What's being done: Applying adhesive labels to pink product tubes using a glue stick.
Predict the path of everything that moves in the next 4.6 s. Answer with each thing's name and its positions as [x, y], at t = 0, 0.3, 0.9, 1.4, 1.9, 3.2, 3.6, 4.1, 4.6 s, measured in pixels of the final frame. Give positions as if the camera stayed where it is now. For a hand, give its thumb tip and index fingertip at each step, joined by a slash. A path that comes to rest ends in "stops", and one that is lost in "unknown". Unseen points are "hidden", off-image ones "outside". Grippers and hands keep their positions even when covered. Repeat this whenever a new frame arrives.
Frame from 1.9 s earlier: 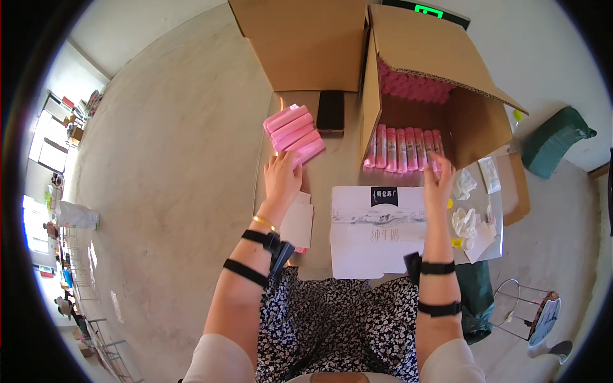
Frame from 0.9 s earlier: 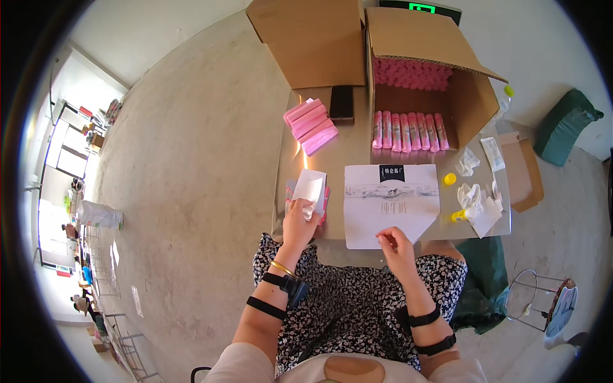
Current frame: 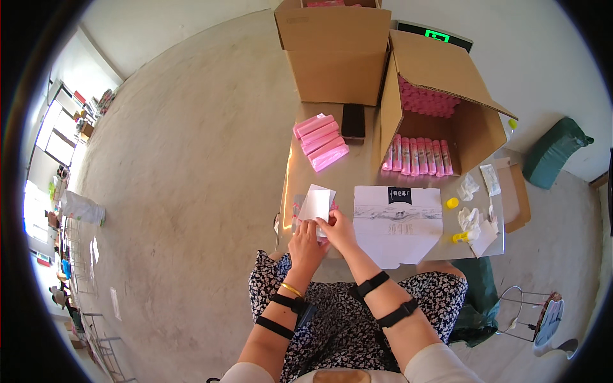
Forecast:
stack of white-backed labels: [317, 207] [359, 208] [396, 246] [398, 268] [435, 320] [442, 335] [409, 308] [404, 305] [385, 289]
white-backed label: hidden [319, 207] [322, 189] hidden hidden hidden hidden hidden hidden
left hand: [325, 238]/[317, 225] [302, 212]/[292, 206] [322, 184]/[313, 177] [396, 256]/[398, 245] [435, 322]/[441, 302] [449, 336]/[458, 312] [416, 305]/[423, 292] [407, 298]/[411, 289] [386, 279]/[389, 275]
right hand: [320, 219]/[325, 220] [366, 219]/[368, 219] [404, 256]/[404, 255] [416, 280]/[416, 273] [447, 333]/[463, 320] [454, 344]/[469, 327] [428, 321]/[425, 310] [424, 291]/[424, 285] [395, 300]/[393, 297]

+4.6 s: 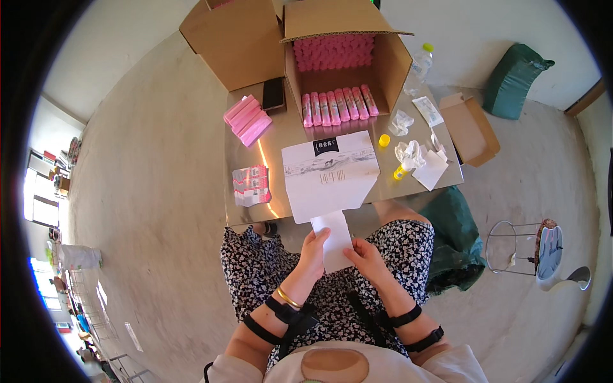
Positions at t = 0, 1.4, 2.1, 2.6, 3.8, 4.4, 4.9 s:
stack of white-backed labels: [332, 240] [352, 206] stops
pink tube: [257, 131] [257, 131] [257, 131] [257, 131] [260, 133] [317, 211] [339, 274]
left hand: [328, 230]/[333, 226] [344, 219]/[347, 224] [346, 218]/[346, 222] [345, 238]/[342, 239] [256, 149]/[246, 144] [296, 215]/[291, 212] [310, 252]/[313, 254]
right hand: [344, 249]/[344, 247] [362, 218]/[361, 220] [360, 218]/[358, 219] [372, 213]/[371, 216] [394, 208]/[390, 213] [349, 228]/[350, 208] [358, 255]/[360, 253]

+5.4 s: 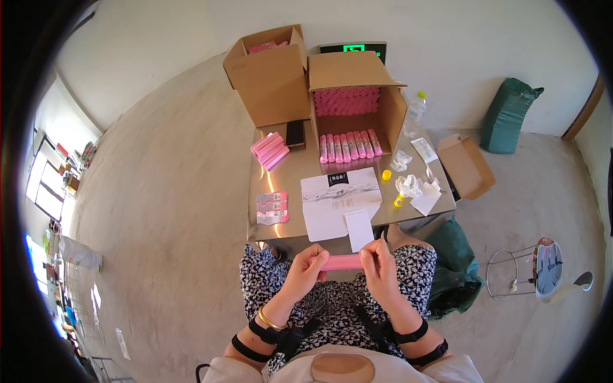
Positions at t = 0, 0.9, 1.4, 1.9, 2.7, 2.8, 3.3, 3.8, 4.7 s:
pink tube: [342, 262] [302, 235] [282, 208] [275, 203] stops
yellow glue stick: [400, 199] [400, 199] [400, 199] [403, 198] [365, 229] [365, 231] [382, 251] [401, 240] [386, 209]
left hand: [326, 253]/[328, 262] [308, 232]/[300, 230] [284, 205]/[274, 201] [342, 245]/[339, 241] [376, 244]/[376, 231] [375, 245]/[375, 230] [390, 269]/[387, 251] [386, 267]/[380, 244] [357, 261]/[359, 238]
right hand: [364, 250]/[368, 255] [363, 229]/[352, 235] [406, 214]/[413, 208] [397, 207]/[404, 204] [370, 252]/[364, 241] [382, 251]/[369, 242] [406, 248]/[379, 253] [417, 244]/[402, 244] [400, 212]/[392, 219]

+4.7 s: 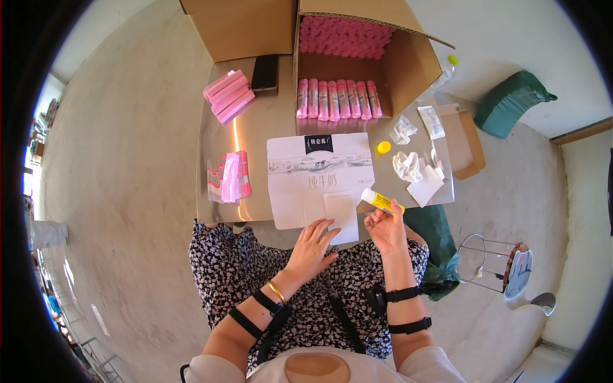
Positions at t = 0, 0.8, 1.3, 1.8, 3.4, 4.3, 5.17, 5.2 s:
yellow glue stick: [382, 202] [376, 187] [375, 185] [355, 194] [329, 193] [327, 194] [355, 186] [356, 187]
left hand: [335, 256]/[340, 230] [335, 253]/[340, 223] [333, 252]/[340, 224] [331, 250]/[337, 221] [341, 237]/[342, 217] stops
right hand: [395, 200]/[382, 206] [389, 180]/[379, 187] [387, 179]/[378, 186] [361, 190]/[355, 187] [337, 198]/[336, 188] [335, 198]/[336, 187] [355, 191]/[360, 184] [358, 191]/[363, 184]

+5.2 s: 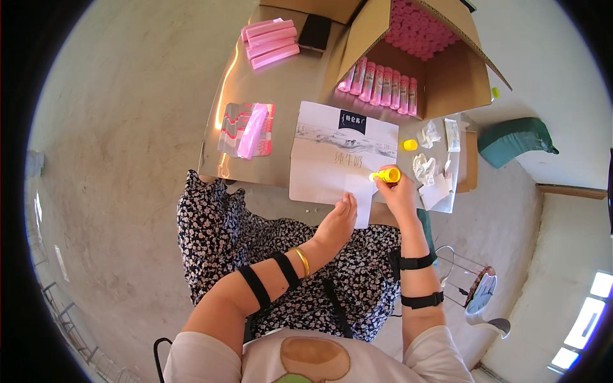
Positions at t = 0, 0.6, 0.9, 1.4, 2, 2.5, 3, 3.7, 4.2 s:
yellow glue stick: [386, 176] [367, 178] [377, 182] [385, 179] [364, 177] [384, 185] [358, 187] [385, 188] [393, 176]
right hand: [377, 179]/[383, 174] [360, 181]/[366, 172] [368, 186]/[373, 178] [376, 183]/[381, 176] [357, 181]/[361, 172] [377, 187]/[382, 178] [353, 192]/[355, 181] [379, 192]/[383, 183] [384, 179]/[389, 173]

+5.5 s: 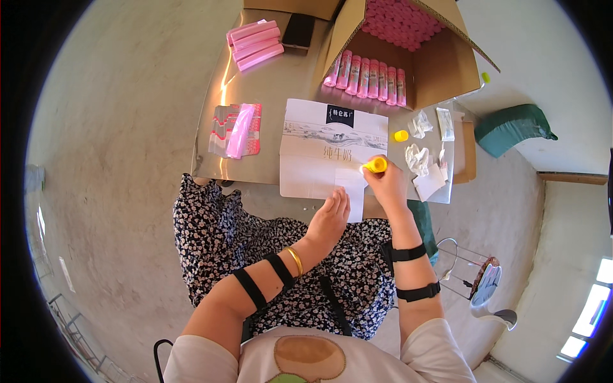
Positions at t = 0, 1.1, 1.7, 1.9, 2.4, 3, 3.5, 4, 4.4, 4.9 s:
stack of white-backed labels: [351, 194] [351, 194] [351, 194] [351, 194] [351, 194] [338, 193] [333, 190] [336, 192] [338, 190] [342, 190]
white-backed label: hidden hidden hidden hidden hidden hidden [346, 194] [348, 193] [365, 196] [378, 195]
yellow glue stick: [374, 166] [347, 183] [413, 185] [404, 181] [400, 165] stops
left hand: [338, 215]/[344, 194] [339, 218]/[343, 197] [329, 211]/[343, 196] [325, 212]/[342, 195] [324, 228]/[337, 206] [324, 210]/[322, 210] [327, 206]/[326, 207] [331, 208]/[328, 209] [331, 207]/[328, 210] [336, 213]/[334, 217]
right hand: [363, 171]/[370, 164] [342, 188]/[344, 177] [431, 173]/[413, 173] [416, 171]/[399, 177] [405, 163]/[398, 174] [349, 208]/[356, 209] [352, 208]/[353, 212] [361, 206]/[361, 206] [379, 205]/[376, 202] [385, 207]/[384, 205]

